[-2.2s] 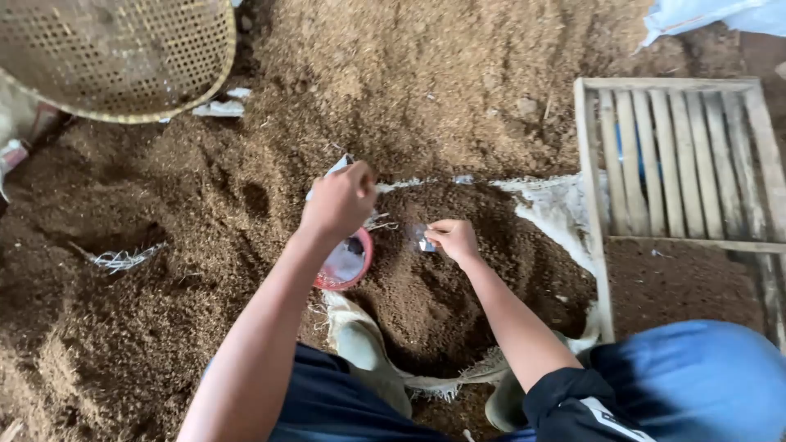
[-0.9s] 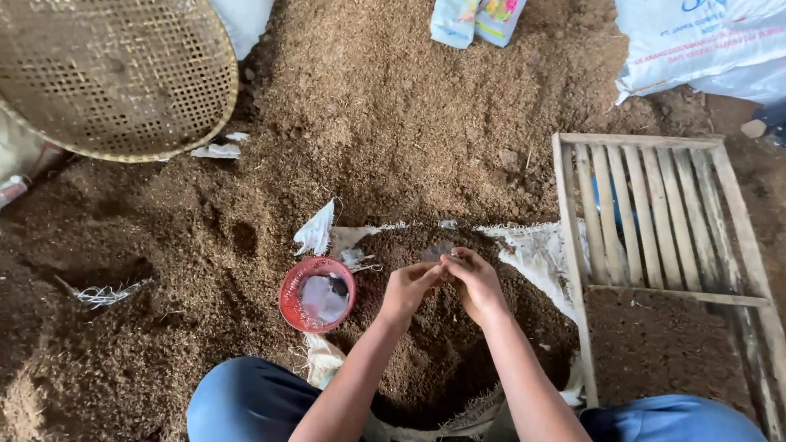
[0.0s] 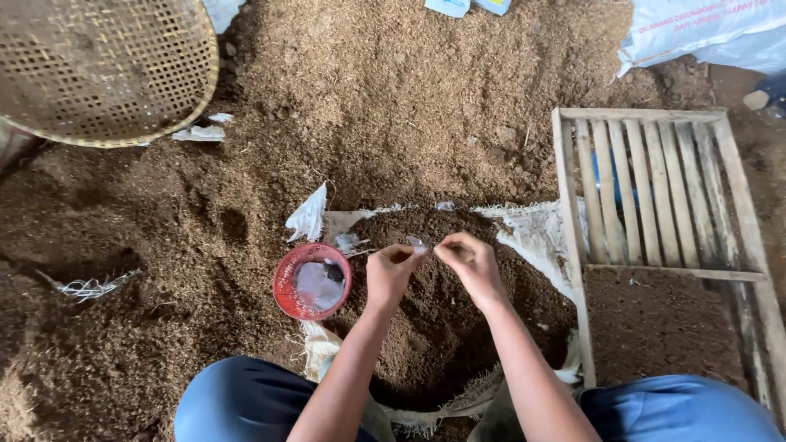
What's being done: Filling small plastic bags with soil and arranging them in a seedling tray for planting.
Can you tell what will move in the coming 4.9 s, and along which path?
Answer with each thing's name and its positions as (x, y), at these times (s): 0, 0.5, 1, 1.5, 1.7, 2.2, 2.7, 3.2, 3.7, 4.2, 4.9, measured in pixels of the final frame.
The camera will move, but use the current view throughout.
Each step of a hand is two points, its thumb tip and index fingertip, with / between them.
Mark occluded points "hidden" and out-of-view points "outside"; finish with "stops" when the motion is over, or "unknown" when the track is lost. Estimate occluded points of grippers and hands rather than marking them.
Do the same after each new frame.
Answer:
small clear plastic bag: (420, 246) (426, 246) (431, 244) (430, 249) (433, 247) (429, 251) (417, 259) (418, 271) stops
left hand: (426, 256)/(421, 253) (428, 254)/(426, 250) (429, 253)/(432, 248) (420, 249)/(416, 250) (424, 254)/(428, 257) (425, 251)/(427, 251) (416, 260)/(415, 260) (412, 278)/(411, 272) stops
right hand: (434, 251)/(439, 247) (435, 248)/(435, 246) (439, 249)/(439, 244) (438, 251)/(440, 255) (440, 250)/(441, 249) (435, 255)/(439, 255) (443, 253)/(441, 253) (417, 292)/(420, 279) (461, 210)/(455, 231) (454, 201)/(445, 230) (412, 277)/(419, 262)

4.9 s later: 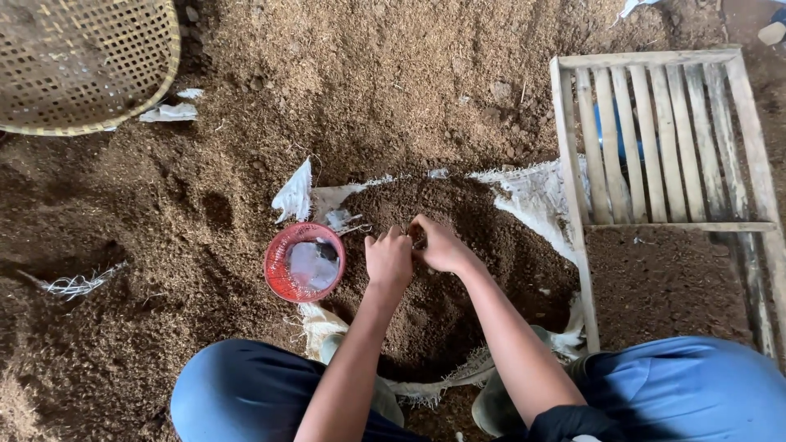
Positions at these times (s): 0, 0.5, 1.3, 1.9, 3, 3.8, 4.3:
right hand: (409, 256)/(415, 239) (429, 240)/(422, 236) (421, 236)/(413, 246) (432, 185)/(424, 212) (407, 252)/(402, 238) (447, 242)/(452, 229) (426, 273)/(437, 267)

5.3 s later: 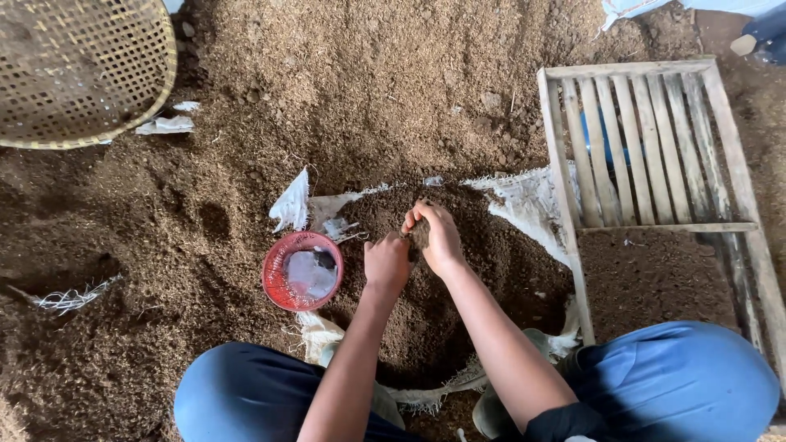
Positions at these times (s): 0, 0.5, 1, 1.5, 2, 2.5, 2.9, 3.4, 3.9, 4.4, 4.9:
small clear plastic bag: (413, 250) (428, 250) (429, 254) (429, 252) (430, 241) stops
left hand: (409, 266)/(403, 254) (421, 259)/(415, 257) (419, 265)/(414, 265) (418, 269)/(416, 267) (421, 243)/(417, 245) (417, 241)/(419, 246) (421, 239)/(422, 240) stops
right hand: (418, 201)/(418, 219) (413, 258)/(419, 249) (418, 265)/(418, 252) (419, 259)/(420, 251) (424, 242)/(430, 234) (424, 239)/(430, 231) (425, 242)/(428, 232) (426, 242)/(429, 231) (427, 236)/(423, 227) (431, 237)/(423, 227) (425, 239)/(423, 234)

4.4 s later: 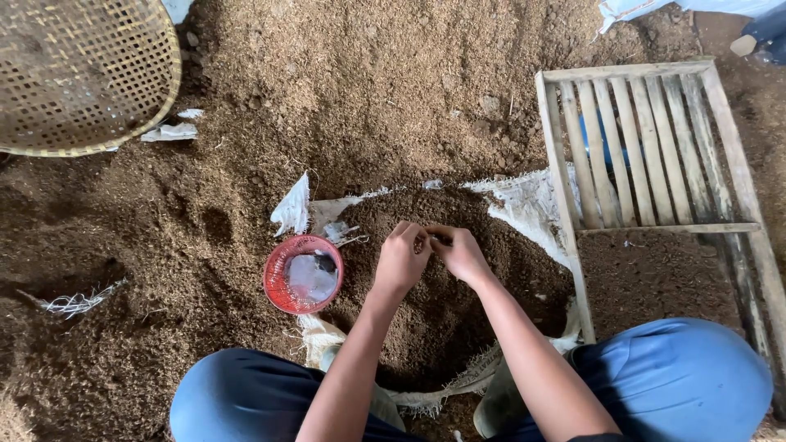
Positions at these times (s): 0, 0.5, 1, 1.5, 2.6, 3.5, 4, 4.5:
left hand: (427, 242)/(425, 241) (421, 242)/(419, 242) (422, 243)/(423, 244) (422, 244)/(422, 244) (422, 243)/(422, 246) (425, 233)/(423, 230) (437, 255)/(426, 234) (433, 248)/(426, 229)
right hand: (431, 242)/(423, 231) (425, 243)/(423, 239) (421, 245)/(426, 231) (422, 246)/(418, 238) (427, 246)/(421, 234) (439, 239)/(440, 235) (466, 229)/(454, 232) (443, 238)/(444, 236)

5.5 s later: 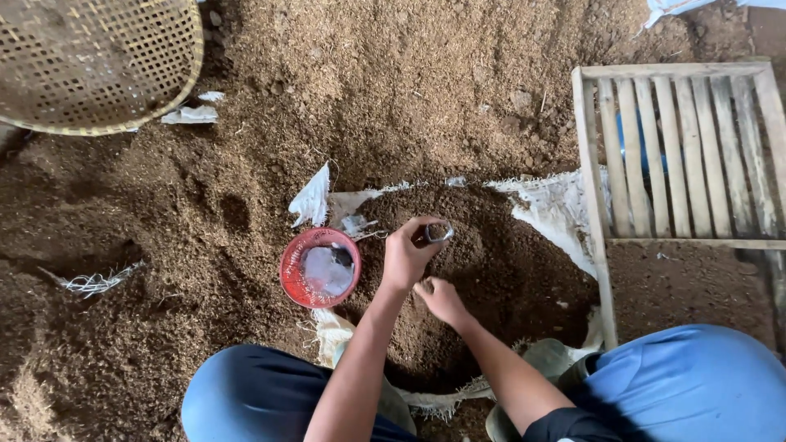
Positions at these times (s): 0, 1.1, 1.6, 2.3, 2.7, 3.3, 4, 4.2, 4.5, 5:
left hand: (448, 245)/(439, 222) (436, 233)/(428, 214) (446, 239)/(435, 219) (448, 251)/(444, 230) (452, 251)/(448, 231) (456, 252)/(450, 231) (444, 243)/(436, 220) (445, 239)/(437, 220) stops
right hand: (413, 288)/(421, 291) (459, 208)/(457, 212) (409, 321)/(414, 300) (504, 166)/(497, 193) (486, 165)/(477, 192) (493, 165)/(482, 198) (444, 207)/(463, 225) (432, 227)/(459, 234) (431, 231)/(456, 234) (432, 234)/(455, 235)

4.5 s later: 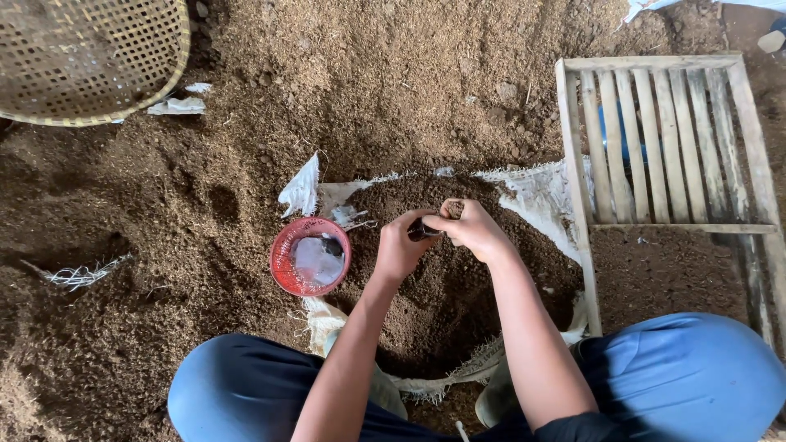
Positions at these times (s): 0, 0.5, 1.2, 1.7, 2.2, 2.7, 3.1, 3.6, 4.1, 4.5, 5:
small clear plastic bag: (425, 228) (428, 226) (433, 233) (442, 236) (430, 230) (431, 228) (424, 225) (433, 231) (433, 231) (424, 228) (422, 224)
left hand: (439, 227)/(432, 211) (438, 227)/(433, 210) (445, 241)/(441, 219) (451, 250)/(447, 223) (440, 235)/(432, 210) (439, 236)/(430, 212) (433, 231)/(428, 210) (445, 241)/(439, 217) (446, 242)/(439, 216) (440, 233)/(433, 209) (432, 232)/(426, 210)
right hand: (426, 221)/(452, 224) (427, 223)/(450, 225) (484, 162)/(477, 190) (483, 163)/(476, 197) (437, 202)/(458, 220) (428, 214)/(455, 225) (418, 231)/(444, 233) (477, 162)/(476, 192) (448, 183)/(459, 209) (425, 220)/(449, 230) (442, 202)/(445, 225)

